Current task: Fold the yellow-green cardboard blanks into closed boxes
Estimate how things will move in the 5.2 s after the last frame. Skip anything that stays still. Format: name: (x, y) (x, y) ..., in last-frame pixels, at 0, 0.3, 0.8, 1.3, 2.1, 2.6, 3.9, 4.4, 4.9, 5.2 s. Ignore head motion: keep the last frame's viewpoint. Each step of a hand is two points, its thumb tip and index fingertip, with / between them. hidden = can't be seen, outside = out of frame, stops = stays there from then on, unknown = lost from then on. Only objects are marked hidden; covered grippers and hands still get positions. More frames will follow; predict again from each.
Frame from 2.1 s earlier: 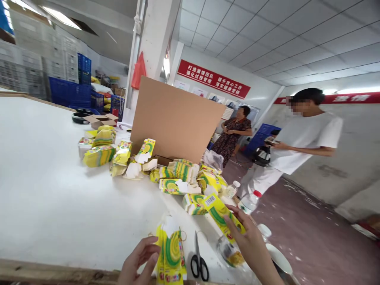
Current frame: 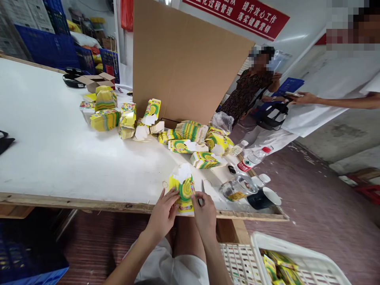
yellow-green cardboard box blank: (185, 190) (188, 196) (189, 206) (195, 205) (207, 220) (207, 227) (219, 236) outside hidden hidden
yellow-green cardboard box blank: hidden hidden hidden hidden (192, 189) (192, 189) (192, 189) (192, 189) (192, 192) (206, 202)
left hand: (177, 204)/(183, 196) (178, 194)/(181, 187) (187, 198)/(190, 192) (189, 201)/(178, 183) (200, 217)/(200, 201) (204, 220)/(202, 200) (225, 231)/(221, 212) (194, 211)/(195, 193) (191, 210)/(193, 192) (192, 200)/(191, 187)
right hand: (193, 193)/(194, 196) (196, 197)/(196, 194) (192, 209)/(191, 204) (195, 208)/(197, 203) (221, 210)/(212, 202) (205, 215)/(204, 198) (230, 221)/(225, 215) (222, 212)/(221, 209) (196, 200)/(196, 203) (209, 209)/(206, 205)

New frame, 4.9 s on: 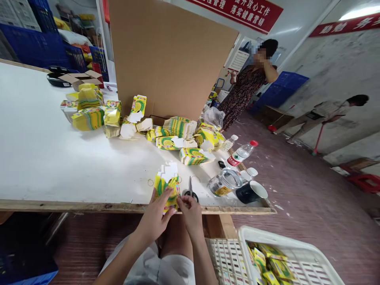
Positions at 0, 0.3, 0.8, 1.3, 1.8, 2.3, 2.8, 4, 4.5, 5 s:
yellow-green cardboard box blank: (171, 188) (180, 198) (181, 211) (193, 216) (196, 232) (189, 227) (187, 228) outside hidden hidden
yellow-green cardboard box blank: hidden (166, 187) (166, 187) (166, 187) (166, 187) (166, 187) (166, 187) (167, 188) (174, 189) (199, 196)
left hand: (173, 206)/(176, 188) (169, 196)/(171, 183) (180, 201)/(184, 197) (186, 215)/(182, 191) (192, 230)/(191, 200) (188, 224)/(193, 202) (189, 225)/(191, 200) (164, 206)/(168, 189) (163, 201)/(171, 191) (185, 223)/(196, 214)
right hand: (178, 196)/(180, 199) (188, 204)/(188, 201) (184, 216)/(182, 212) (198, 216)/(202, 199) (209, 213)/(208, 203) (195, 215)/(195, 202) (192, 216)/(195, 203) (284, 248)/(273, 245) (201, 208)/(190, 206) (198, 205)/(192, 201)

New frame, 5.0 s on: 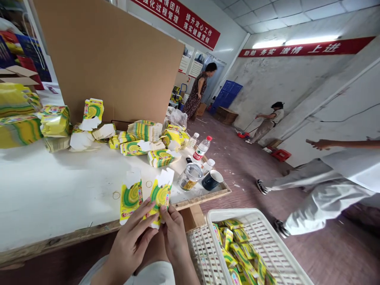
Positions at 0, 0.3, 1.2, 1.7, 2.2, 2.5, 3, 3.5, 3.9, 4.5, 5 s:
yellow-green cardboard box blank: (160, 196) (149, 214) (146, 221) (152, 218) (155, 232) (153, 230) (156, 237) (155, 240) (268, 236) hidden hidden
yellow-green cardboard box blank: (132, 197) (132, 197) (132, 197) (132, 197) (132, 197) (132, 197) (132, 197) (132, 197) (132, 197) (144, 200) (136, 216)
left hand: (151, 227)/(160, 215) (141, 213)/(147, 200) (147, 212)/(154, 209) (148, 218)/(142, 196) (155, 233)/(150, 198) (155, 227)/(156, 203) (156, 229)/(160, 207) (160, 234)/(160, 208) (138, 215)/(140, 196) (129, 205)/(126, 188) (137, 207)/(145, 197)
right hand: (161, 205)/(157, 203) (156, 214)/(152, 211) (155, 213)/(154, 210) (161, 212)/(167, 198) (168, 211)/(167, 205) (169, 213)/(163, 206) (162, 223)/(163, 206) (162, 216)/(163, 211) (220, 218)/(211, 218) (155, 201)/(155, 200) (144, 219)/(146, 213)

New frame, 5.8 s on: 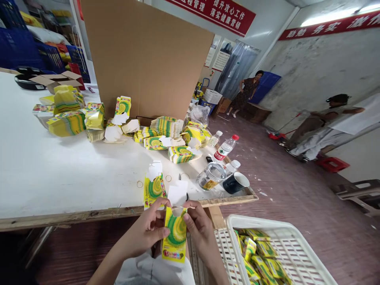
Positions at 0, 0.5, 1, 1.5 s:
yellow-green cardboard box blank: (175, 229) (175, 221) (174, 225) (184, 227)
left hand: (172, 229)/(173, 207) (173, 219)/(178, 201) (173, 221)/(177, 195) (182, 222)/(187, 199)
right hand: (185, 213)/(183, 207) (196, 211)/(185, 205) (177, 214)/(179, 199) (193, 211)/(191, 205)

